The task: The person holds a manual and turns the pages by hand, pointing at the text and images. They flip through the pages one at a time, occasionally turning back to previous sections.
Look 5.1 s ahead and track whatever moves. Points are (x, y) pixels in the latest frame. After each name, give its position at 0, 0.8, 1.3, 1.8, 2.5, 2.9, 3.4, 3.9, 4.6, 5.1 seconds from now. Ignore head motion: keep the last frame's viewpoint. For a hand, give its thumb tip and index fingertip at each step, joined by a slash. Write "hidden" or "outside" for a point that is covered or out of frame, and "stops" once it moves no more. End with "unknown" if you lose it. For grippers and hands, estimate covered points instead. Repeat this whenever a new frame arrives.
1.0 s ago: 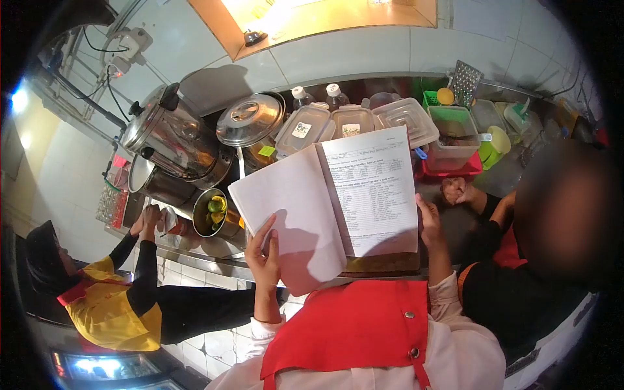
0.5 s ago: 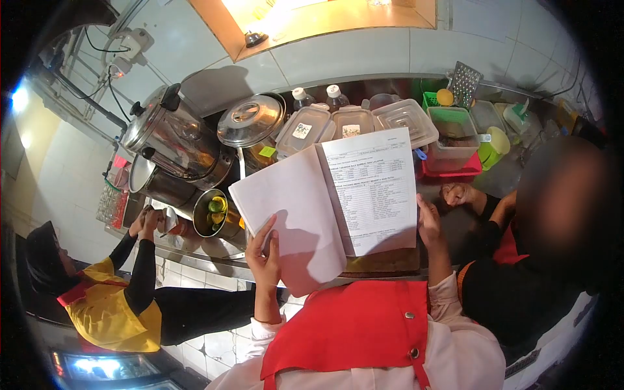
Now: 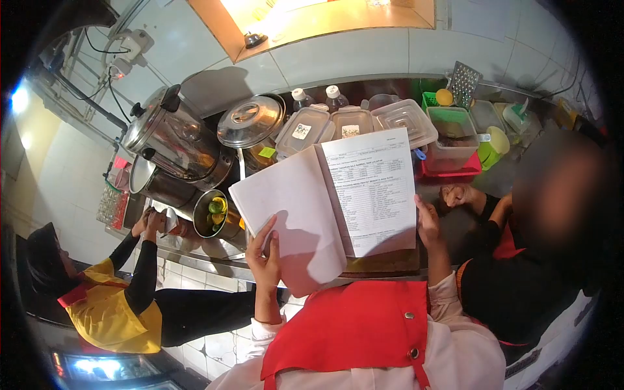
red-covered manual with white pages: (330, 208) (331, 209) (329, 209) (327, 208) (328, 208) (330, 210) (310, 223) (324, 224) (345, 226) (339, 231)
left hand: (275, 235)/(273, 218) (278, 236)/(276, 219) (276, 234)/(273, 218) (271, 232)/(268, 217) (274, 233)/(270, 217) (276, 234)/(272, 218) (317, 250)/(305, 232) (309, 254)/(308, 242) (335, 272)/(329, 244) (332, 273)/(320, 244)
right hand: (419, 196)/(405, 199) (420, 196)/(405, 197) (419, 196)/(404, 197) (419, 195)/(405, 198) (419, 196)/(405, 198) (418, 197)/(404, 199) (358, 251)/(346, 252) (355, 251)/(347, 234) (362, 270)/(357, 242) (341, 285)/(339, 264)

